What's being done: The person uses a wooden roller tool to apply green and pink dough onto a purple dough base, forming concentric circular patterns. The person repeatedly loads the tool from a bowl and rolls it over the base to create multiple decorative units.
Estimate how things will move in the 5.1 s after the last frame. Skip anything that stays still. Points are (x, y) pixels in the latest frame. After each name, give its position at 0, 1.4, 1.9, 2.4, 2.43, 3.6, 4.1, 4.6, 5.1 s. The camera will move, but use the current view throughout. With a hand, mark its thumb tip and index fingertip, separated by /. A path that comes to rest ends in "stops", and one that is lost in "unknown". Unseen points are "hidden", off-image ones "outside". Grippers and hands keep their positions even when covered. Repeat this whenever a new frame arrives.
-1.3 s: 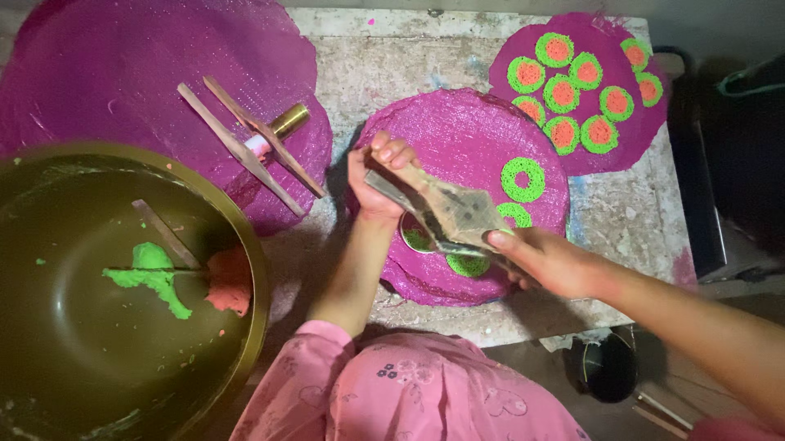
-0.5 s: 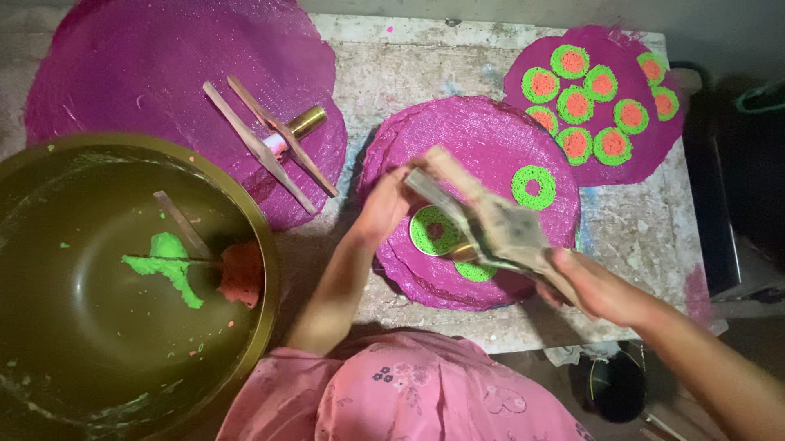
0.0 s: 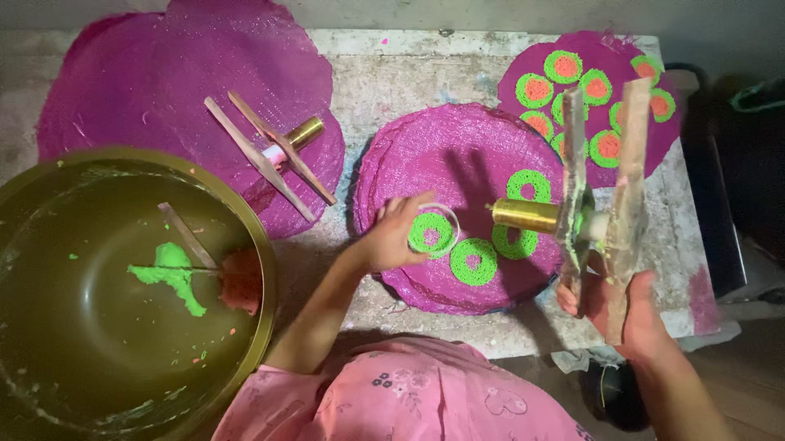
wooden dough press with brass barrel (green dough): (595, 224) (433, 157) (431, 175) (566, 173) (569, 176) (562, 201) outside outside (61, 408)
thin metal ring mold: (434, 228) (407, 190) (407, 190) (414, 185) (415, 186) (479, 204) stops
left hand: (427, 260)/(432, 191) (339, 96)/(361, 113) (332, 111)/(359, 130) (418, 210)/(417, 145) (418, 209)/(417, 145) unknown
right hand: (656, 272)/(566, 266) (464, 171)/(481, 177) (463, 184)/(473, 194) (604, 212)/(551, 229) (605, 218)/(552, 231) (595, 256)/(528, 245) outside/(271, 379) outside (188, 274)/(138, 286)

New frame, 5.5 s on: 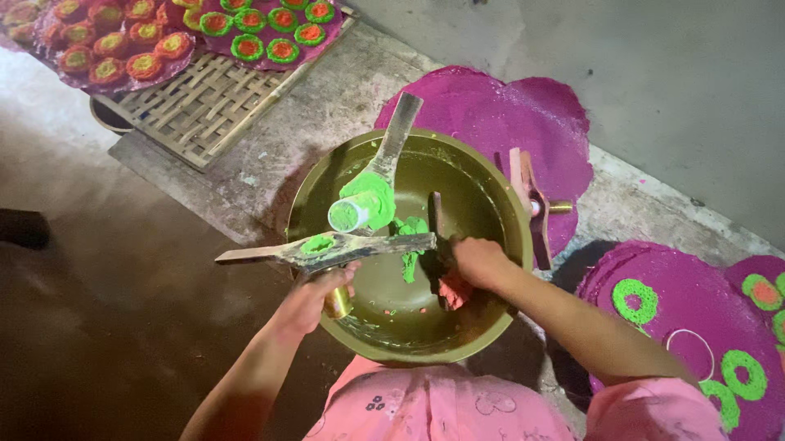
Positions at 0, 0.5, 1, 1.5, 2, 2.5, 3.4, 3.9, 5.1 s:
wooden dough press with brass barrel (green dough): (341, 239) (323, 233) (324, 216) (283, 186) (372, 259) (355, 233) (316, 203) (332, 209) (502, 336)
flat wooden spatula for green dough: (442, 245) (478, 200) (433, 183) (453, 237) (386, 264) (398, 248) (388, 249) (399, 240) (437, 262)
lump of green dough: (411, 235) (442, 198) (404, 179) (410, 229) (370, 266) (353, 244) (364, 236) (380, 234) (413, 258)
left hand: (343, 273)/(353, 264) (324, 274)/(327, 258) (337, 253)/(345, 240) (317, 198)/(317, 180) (386, 279)/(391, 240) (369, 254)/(358, 214) (329, 222)/(313, 194) (338, 202)/(287, 158) (459, 366)/(478, 314)
right hand: (455, 261)/(457, 246) (513, 218)/(491, 191) (471, 203)/(448, 171) (479, 249)/(458, 226) (409, 284)/(400, 275) (458, 270)/(433, 240) (424, 276)/(406, 255) (438, 254)/(432, 238) (664, 336)/(574, 242)

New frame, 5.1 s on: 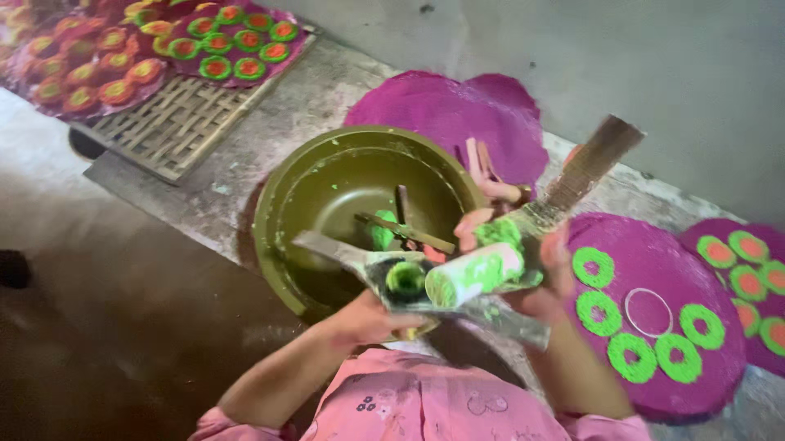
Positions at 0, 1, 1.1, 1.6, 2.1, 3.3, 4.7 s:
wooden dough press with brass barrel (green dough): (451, 279) (601, 382) (642, 374) (729, 393) (709, 334) (712, 335) outside
left hand: (423, 318)/(437, 272) (593, 414)/(607, 394) (616, 401)/(630, 384) (692, 279)/(753, 276) (650, 236)/(666, 238) (663, 243)/(697, 248) (611, 239)/(601, 235)
right hand: (560, 242)/(498, 186) (651, 428)/(676, 374) outside/(775, 343) outside (774, 372)/(720, 399) (768, 385)/(752, 431) outside

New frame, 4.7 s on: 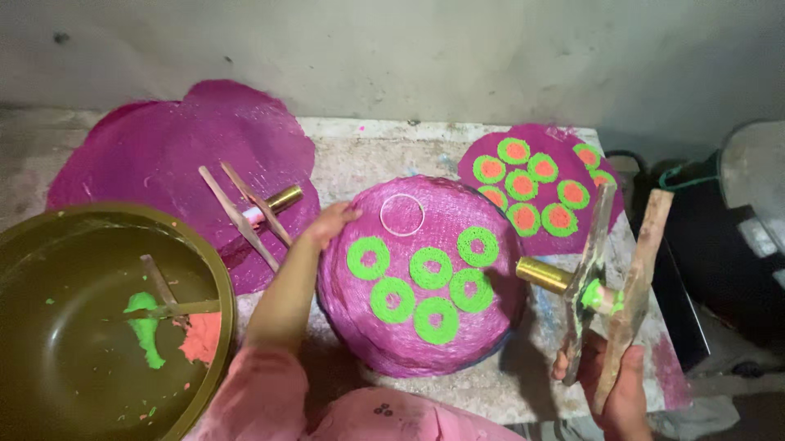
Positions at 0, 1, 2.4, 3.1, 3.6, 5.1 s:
wooden dough press with brass barrel (green dough): (596, 294) (539, 280) (383, 251) (414, 251) (541, 271) outside
thin metal ring mold: (402, 214) (402, 214) (402, 214) (402, 214) (372, 268) (364, 217)
round tray stacked with purple mats: (422, 274) (398, 233) stops
left hand: (372, 205)/(372, 201) (360, 294)/(351, 270) (297, 214)/(311, 221) (316, 218)/(347, 206) (374, 298)/(356, 233) outside
right hand: (646, 348)/(572, 329) (585, 327)/(522, 323) (413, 252)/(445, 277) (456, 254)/(480, 289) (587, 307)/(523, 322) outside

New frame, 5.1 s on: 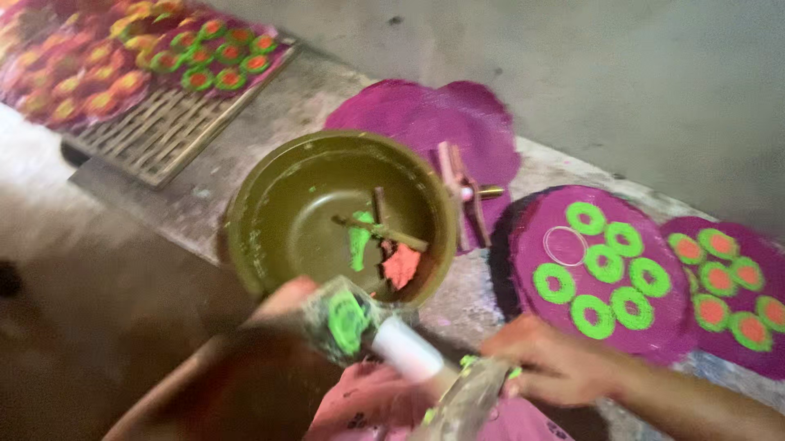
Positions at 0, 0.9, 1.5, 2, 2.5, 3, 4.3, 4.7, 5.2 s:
wooden dough press with brass barrel (green dough): (399, 347) (263, 246) (271, 255) (250, 230) (311, 225) (281, 199) (284, 225) (276, 219) (396, 266)
flat wooden spatula for green dough: (383, 232) (370, 221) (368, 249) (375, 249) (332, 231) (317, 196) (317, 227) (370, 225) (379, 248)
lump of green dough: (359, 238) (359, 238) (359, 238) (354, 257) (337, 236) (363, 230) stops
left hand: (336, 323)/(347, 317) (285, 256)/(257, 226) (292, 262)/(262, 231) (269, 237)/(243, 212) (310, 242)/(293, 193) (293, 209)/(273, 180) (290, 244)/(285, 220) (290, 248)/(277, 220) (377, 308)/(382, 264)
right hand: (499, 399)/(498, 382) (384, 226)/(387, 212) (380, 265)/(386, 269) (409, 249)/(402, 249) (373, 251)/(348, 233) (369, 226)/(344, 188) (367, 248)/(365, 229) (395, 243)/(382, 231) (449, 224)/(432, 159)

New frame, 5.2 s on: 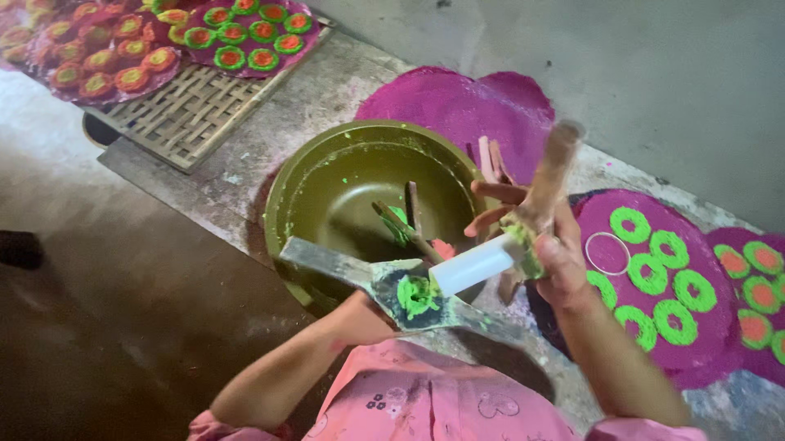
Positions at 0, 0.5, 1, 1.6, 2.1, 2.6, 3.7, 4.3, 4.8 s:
wooden dough press with brass barrel (green dough): (460, 279) (588, 387) (759, 372) outside (713, 340) (707, 281) (678, 280) outside outside
thin metal ring mold: (607, 254) (607, 254) (625, 263) (631, 295) (631, 295) (631, 295) (631, 295) (639, 296) (523, 344)
left hand: (430, 320)/(435, 272) (541, 392)/(544, 363) (637, 298)/(649, 250) (570, 281)/(557, 268) (607, 228)/(669, 235) (601, 208)/(615, 208) (595, 212)/(618, 217) (615, 329)/(633, 266) (512, 371)/(523, 320)
right hand: (540, 244)/(511, 166) (559, 419)/(579, 373) outside/(673, 407) outside/(720, 421) (714, 397)/(653, 402) (718, 325)/(677, 356) (687, 329)/(680, 369) outside outside

